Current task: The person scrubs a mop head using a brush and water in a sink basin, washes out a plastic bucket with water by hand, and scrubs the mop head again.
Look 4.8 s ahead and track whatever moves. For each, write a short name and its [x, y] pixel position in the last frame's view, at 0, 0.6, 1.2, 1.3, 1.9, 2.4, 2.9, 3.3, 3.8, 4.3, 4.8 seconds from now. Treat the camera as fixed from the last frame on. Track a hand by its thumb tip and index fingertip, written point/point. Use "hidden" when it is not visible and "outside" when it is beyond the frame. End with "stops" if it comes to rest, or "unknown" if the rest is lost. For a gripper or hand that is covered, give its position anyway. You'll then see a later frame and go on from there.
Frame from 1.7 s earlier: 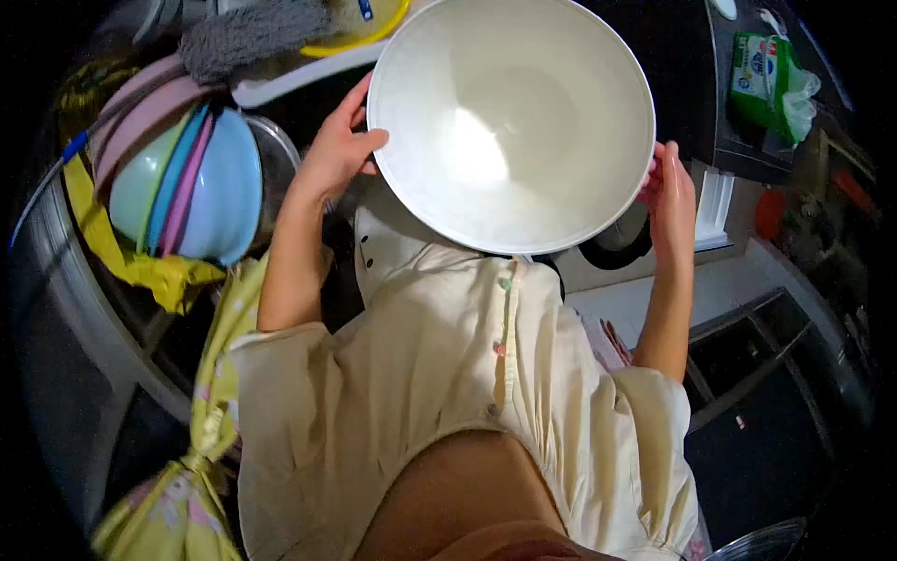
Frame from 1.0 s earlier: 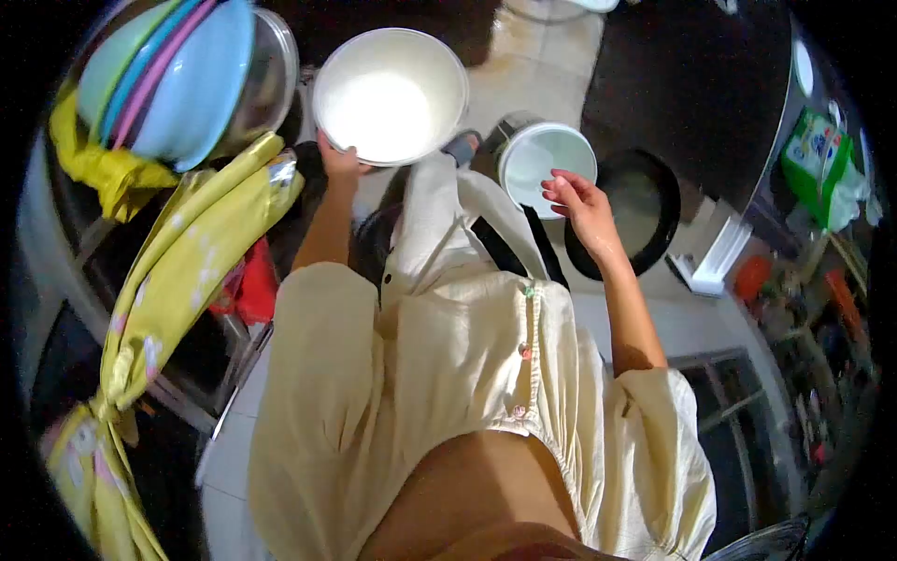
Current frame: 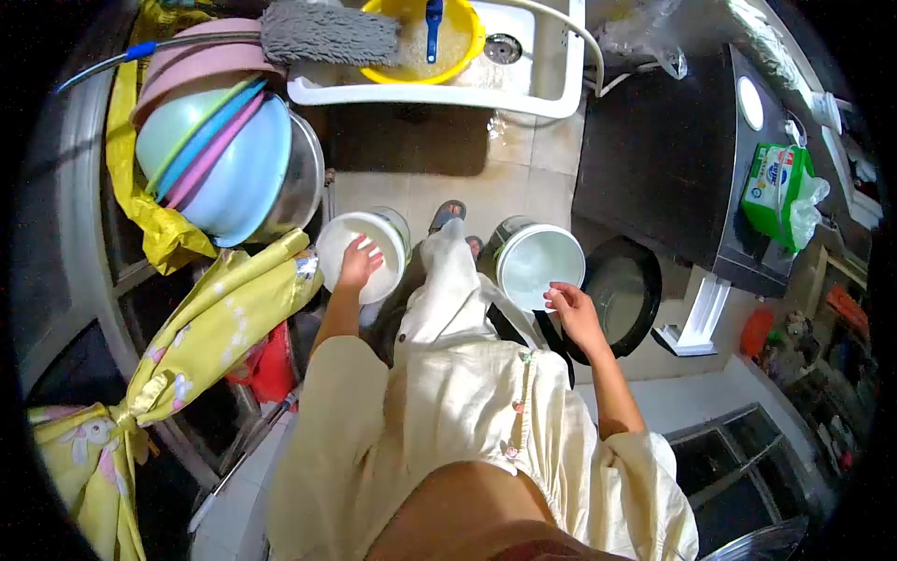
gray flat mop with metal handle: [322, 35] [322, 35] [330, 33] [333, 31] [341, 58] [338, 50] [332, 68] [327, 57] [331, 42] [327, 44] [326, 58]
blue scrub brush: [433, 28] [433, 28] [433, 28] [433, 28] [441, 26] [406, 15] [403, 20] [350, 34] [374, 22] [391, 20] [363, 26]
left hand: [376, 249]/[372, 241] [264, 41]/[246, 51] [292, 10]/[263, 21] [296, 8]/[269, 13] [290, 40]/[282, 39] [299, 31]/[294, 29] [282, 56]/[276, 57] [287, 40]/[281, 39] [289, 16]/[287, 19] [287, 20]/[285, 21] [292, 33]/[285, 36]
right hand: [552, 292]/[550, 288] [486, 141]/[489, 145] [433, 38]/[447, 42] [430, 32]/[446, 31] [439, 31]/[448, 38] [398, 22]/[404, 27] [406, 23]/[415, 18] [373, 29]/[384, 30] [383, 24]/[396, 25] [393, 28]/[403, 26] [374, 30]/[383, 27]

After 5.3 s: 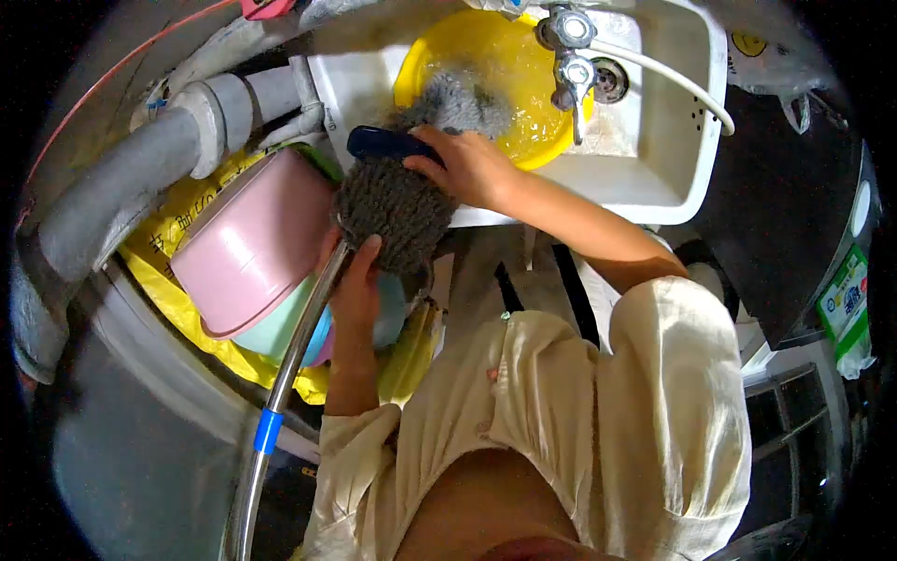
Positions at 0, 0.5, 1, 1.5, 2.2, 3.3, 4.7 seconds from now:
gray flat mop with metal handle: [404, 182] [413, 172] [432, 165] [432, 172] [434, 169] [521, 183] [416, 182]
blue scrub brush: [392, 144] [528, 49] [500, 91] [455, 77] [550, 130] [592, 269] [478, 77]
left hand: [377, 239]/[358, 217] [384, 260]/[387, 246] [405, 263]/[419, 249] [410, 279]/[422, 261] [409, 322]/[402, 287] [449, 266]/[444, 217] [391, 258]/[377, 235]
right hand: [433, 136]/[437, 123] [531, 72]/[538, 65] [502, 108]/[511, 102] [456, 91]/[462, 77] [520, 118]/[523, 124] [540, 239]/[546, 214] [478, 92]/[481, 76]

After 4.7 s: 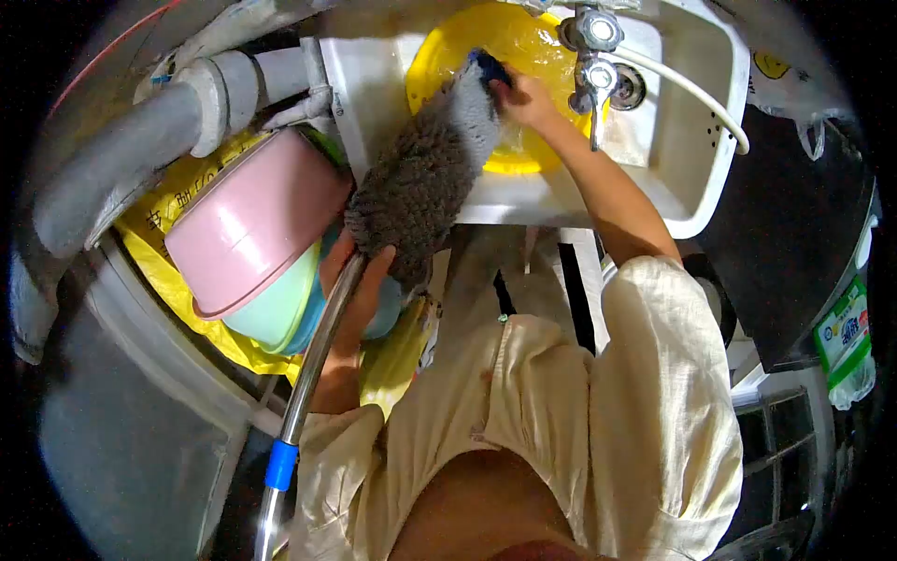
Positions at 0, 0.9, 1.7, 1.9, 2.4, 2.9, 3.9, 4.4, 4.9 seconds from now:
gray flat mop with metal handle: [421, 174] [408, 168] [409, 161] [398, 146] [399, 136] [407, 152] [415, 177] [440, 167] [436, 174]
blue scrub brush: [493, 72] [422, 148] [498, 90] [441, 181] [446, 173] [548, 66] [409, 131] [540, 52] [499, 170]
left hand: [389, 251]/[376, 226] [365, 229]/[344, 203] [356, 219]/[343, 195] [338, 216]/[330, 194] [326, 198]/[327, 176] [339, 218]/[333, 193] [378, 232]/[367, 207] [392, 266]/[405, 237] [402, 267]/[419, 243]
right hand: [492, 87]/[496, 70] [453, 161]/[450, 122] [507, 105]/[512, 84] [478, 186]/[479, 143] [481, 177]/[485, 134] [543, 79]/[546, 71] [444, 143]/[439, 106] [537, 75]/[541, 60] [515, 177]/[513, 160]

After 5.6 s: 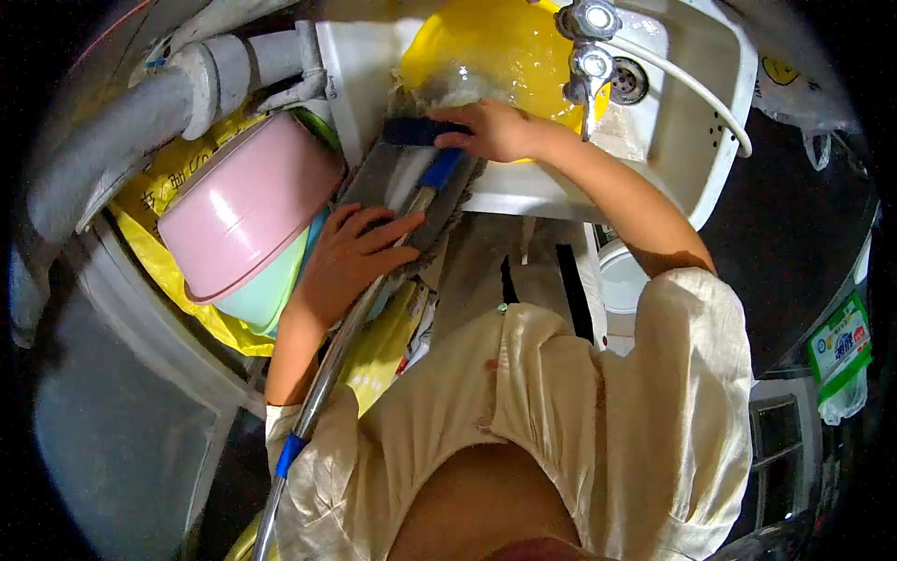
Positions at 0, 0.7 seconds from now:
gray flat mop with metal handle: [421, 177] [409, 155]
blue scrub brush: [423, 132] [644, 117]
left hand: [388, 266]/[407, 252] [370, 245]/[356, 210]
right hand: [444, 129]/[436, 109] [639, 147]/[662, 119]

